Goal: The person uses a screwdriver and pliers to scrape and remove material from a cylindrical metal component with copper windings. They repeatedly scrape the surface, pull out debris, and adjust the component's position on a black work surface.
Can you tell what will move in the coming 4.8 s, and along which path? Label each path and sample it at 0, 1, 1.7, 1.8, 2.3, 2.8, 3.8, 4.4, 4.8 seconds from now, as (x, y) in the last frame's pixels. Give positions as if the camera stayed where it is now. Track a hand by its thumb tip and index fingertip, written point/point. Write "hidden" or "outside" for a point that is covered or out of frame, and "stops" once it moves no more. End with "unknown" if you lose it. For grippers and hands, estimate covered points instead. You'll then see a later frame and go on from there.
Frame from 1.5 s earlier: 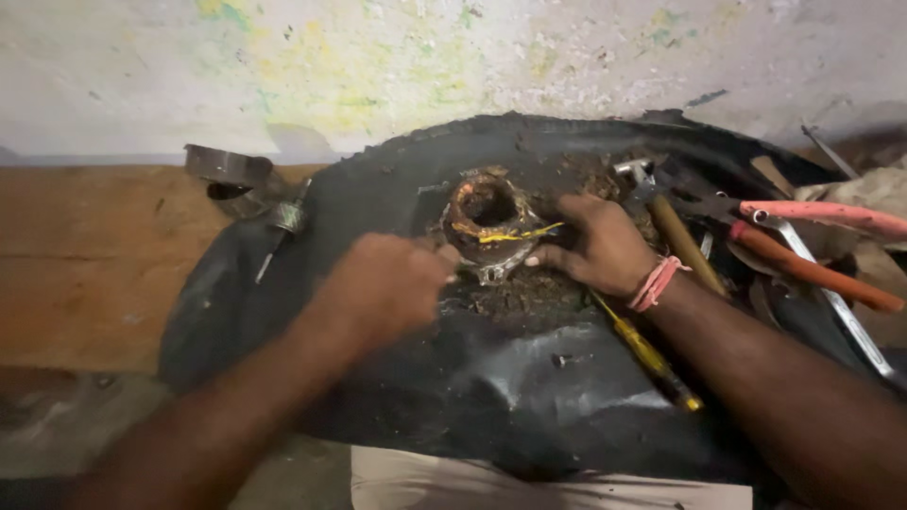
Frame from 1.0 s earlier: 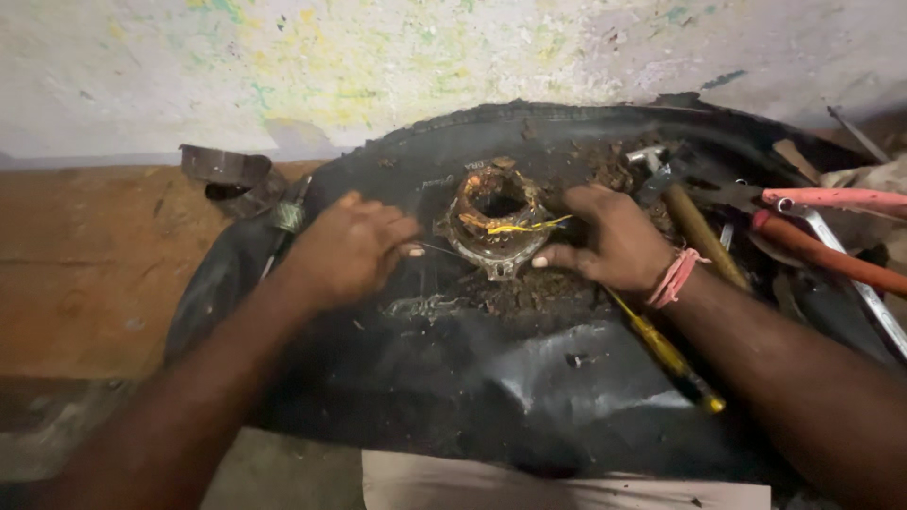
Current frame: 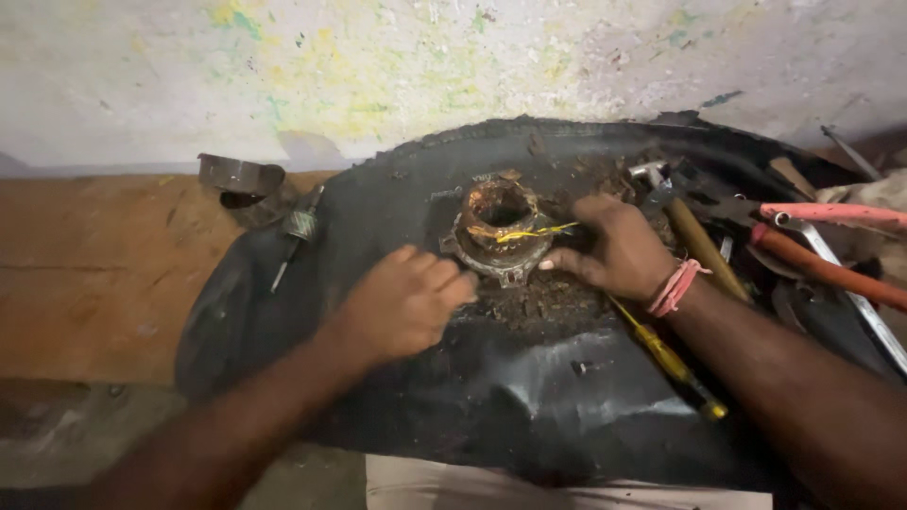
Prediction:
cylindrical motor stator with copper windings: (500, 227) (490, 234) (486, 225) (485, 217) (492, 211) (480, 214) (497, 213) stops
flat dark metal scraper blade: (494, 270) (641, 305) (604, 289) (596, 277) (597, 220) (589, 225) (576, 247) (614, 209) (619, 194)
left hand: (454, 304)/(465, 293) (485, 287)/(475, 150) (502, 249)/(458, 124) (508, 239)/(441, 124) (524, 233)/(452, 138) (490, 228)/(478, 152) (516, 237)/(484, 154) (515, 239)/(484, 156) (513, 229)/(490, 157)
right hand: (550, 265)/(577, 228) (654, 297)/(651, 237) (596, 299)/(588, 281) (583, 279)/(578, 275) (561, 238)/(572, 257) (547, 238)/(555, 227) (533, 258)/(543, 273) (585, 215)/(587, 212) (580, 215)/(574, 208)

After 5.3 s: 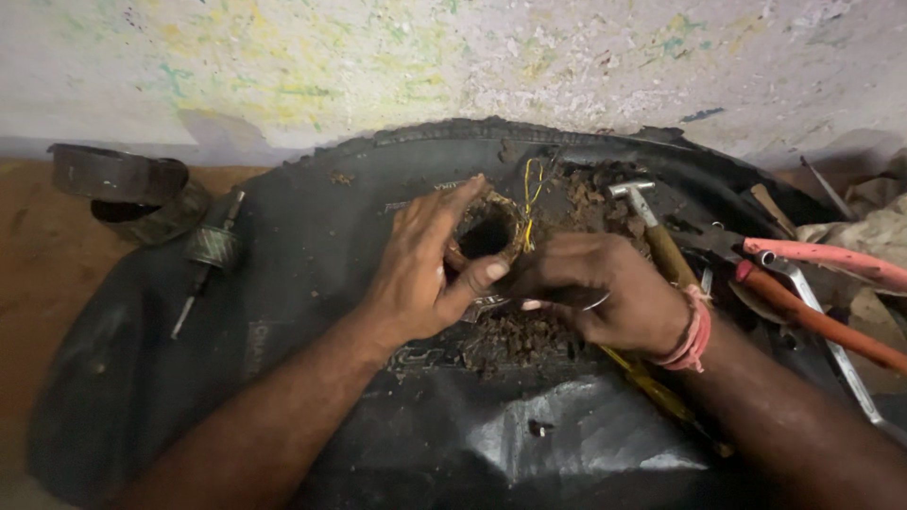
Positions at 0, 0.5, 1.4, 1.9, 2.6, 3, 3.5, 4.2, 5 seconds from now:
flat dark metal scraper blade: (567, 296) (590, 275) (595, 260) (594, 280) (570, 294) (570, 301) (574, 293) (587, 290) (634, 257)
left hand: (498, 267)/(473, 180) (500, 267)/(475, 179) (505, 263)/(478, 178) (503, 265)/(478, 182) (488, 250)/(480, 181) stops
right hand: (534, 312)/(522, 296) (544, 287)/(539, 285) (561, 280)/(548, 273) (568, 291)/(552, 277) (544, 310)/(535, 300) (526, 312)/(515, 306) (527, 307)/(521, 298) (536, 302)/(527, 302) (590, 271)/(586, 262)

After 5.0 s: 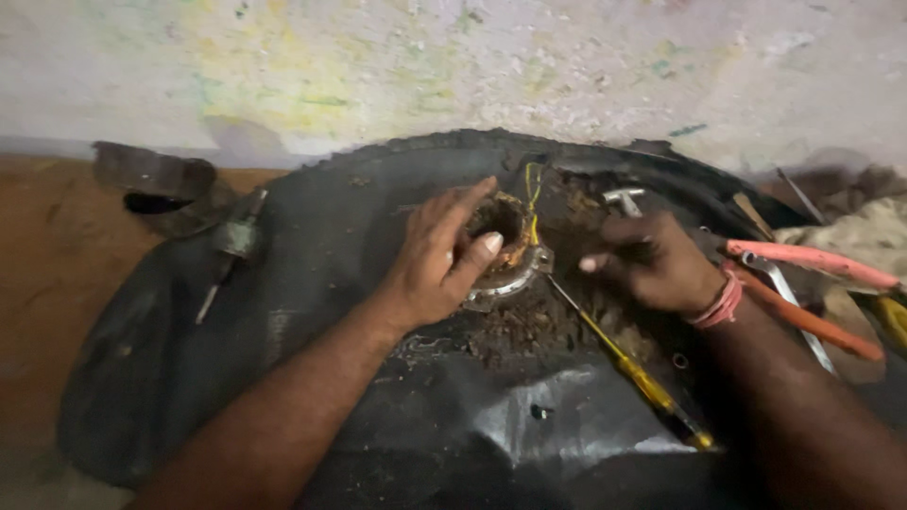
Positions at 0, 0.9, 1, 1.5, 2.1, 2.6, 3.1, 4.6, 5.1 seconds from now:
flat dark metal scraper blade: (624, 252) (603, 274) (606, 269) (612, 247) (619, 249) (593, 276) (613, 267) (638, 243) (592, 278)
right hand: (584, 266)/(580, 258) (567, 281)/(557, 273) (571, 278)/(558, 269) (575, 269)/(574, 266) (578, 270)/(586, 270) (573, 284)/(583, 280) (578, 277)/(573, 276) (595, 249)/(599, 252) (569, 272)/(563, 260)

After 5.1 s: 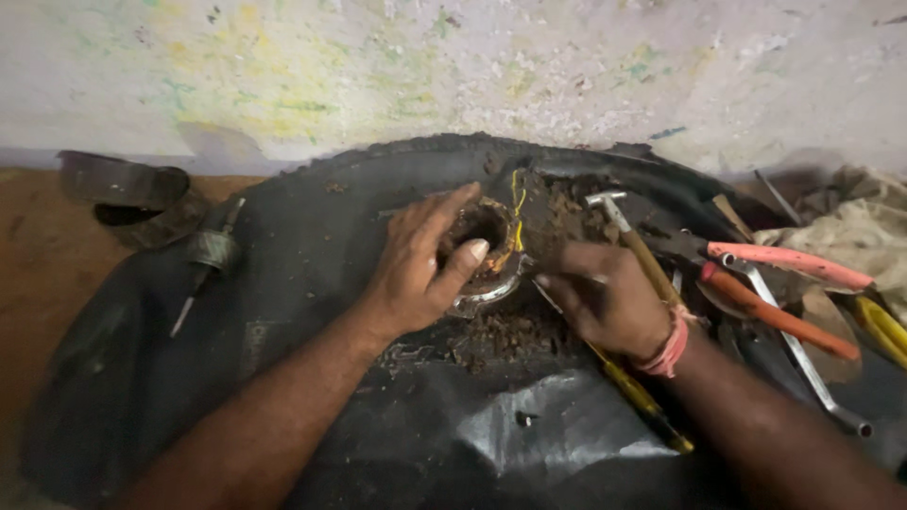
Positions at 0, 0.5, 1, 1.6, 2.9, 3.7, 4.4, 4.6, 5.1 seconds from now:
flat dark metal scraper blade: (570, 276) (566, 253) (566, 241) (567, 259) (576, 246) (579, 247) (585, 273) (616, 259) (466, 253)
left hand: (477, 249)/(471, 186) (474, 249)/(468, 189) (474, 248)/(470, 188) (477, 247)/(472, 188) (478, 245)/(474, 184) (476, 248)/(474, 188) (479, 247)/(475, 188) (480, 245)/(473, 184) (488, 288)/(478, 241)
right hand: (547, 271)/(541, 259) (540, 267)/(542, 260) (541, 266)/(534, 250) (538, 267)/(550, 261) (542, 266)/(553, 264) (535, 272)/(532, 267) (550, 282)/(565, 277) (586, 265)/(583, 258) (498, 290)/(501, 269)

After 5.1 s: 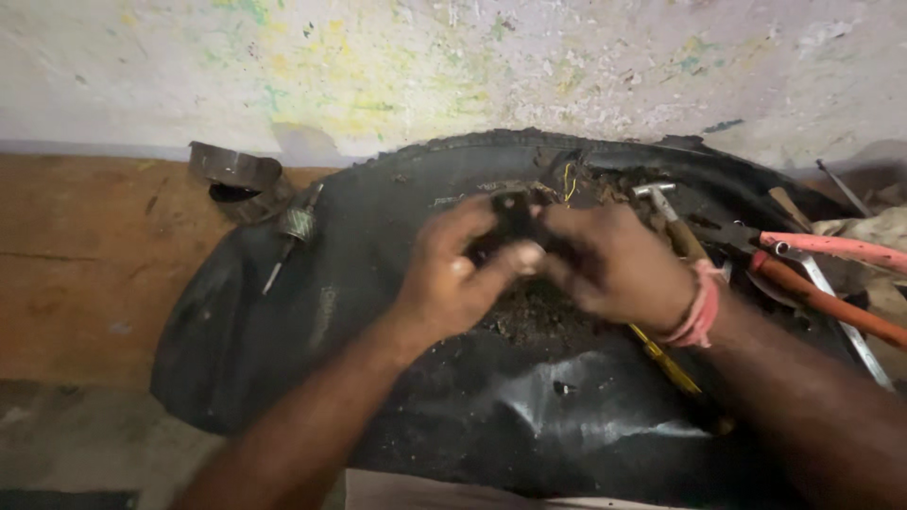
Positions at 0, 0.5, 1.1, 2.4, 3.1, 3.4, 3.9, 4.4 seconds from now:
cylindrical motor stator with copper windings: (516, 215) (516, 215) (516, 215) (523, 232) stops
flat dark metal scraper blade: (513, 231) (462, 246) (506, 257) (497, 271) (468, 279) (466, 289) (418, 312) (479, 300)
left hand: (532, 261)/(524, 218) (482, 257)/(467, 247) (530, 259)/(518, 239) (506, 274)/(510, 267) (491, 279)/(487, 262) (488, 284)/(488, 271) (447, 306)/(449, 284) (456, 311)/(486, 278)
right hand: (542, 269)/(545, 249) (603, 196)/(605, 175) (571, 265)/(568, 172) (540, 289)/(521, 219) stops

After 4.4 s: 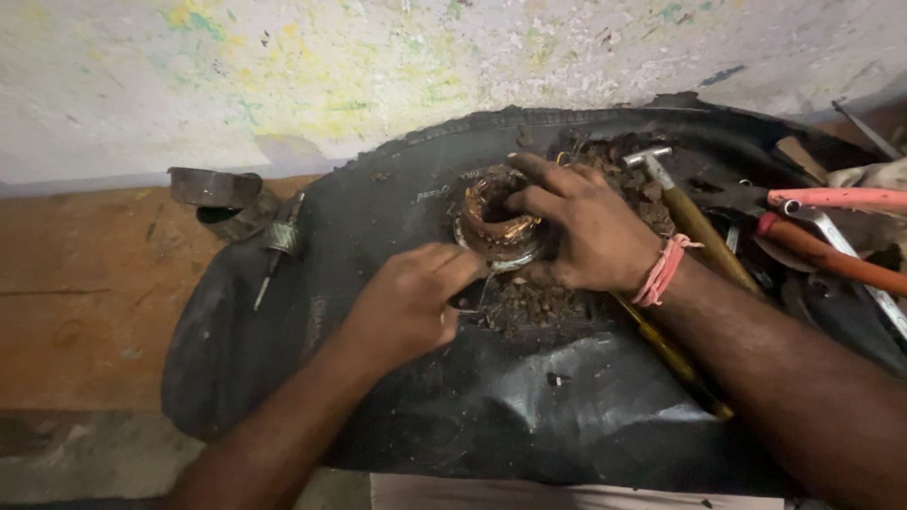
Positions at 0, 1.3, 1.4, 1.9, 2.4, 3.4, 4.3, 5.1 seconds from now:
flat dark metal scraper blade: (469, 292) (447, 293) (447, 290) (465, 258) (467, 296) (449, 280) (469, 248) (456, 290)
left hand: (448, 305)/(473, 269) (448, 308)/(462, 262) (445, 299)/(463, 257) (459, 246)/(475, 250) (456, 285)/(476, 274) (433, 281)/(461, 250) (470, 252)/(478, 245) (454, 301)/(474, 265)

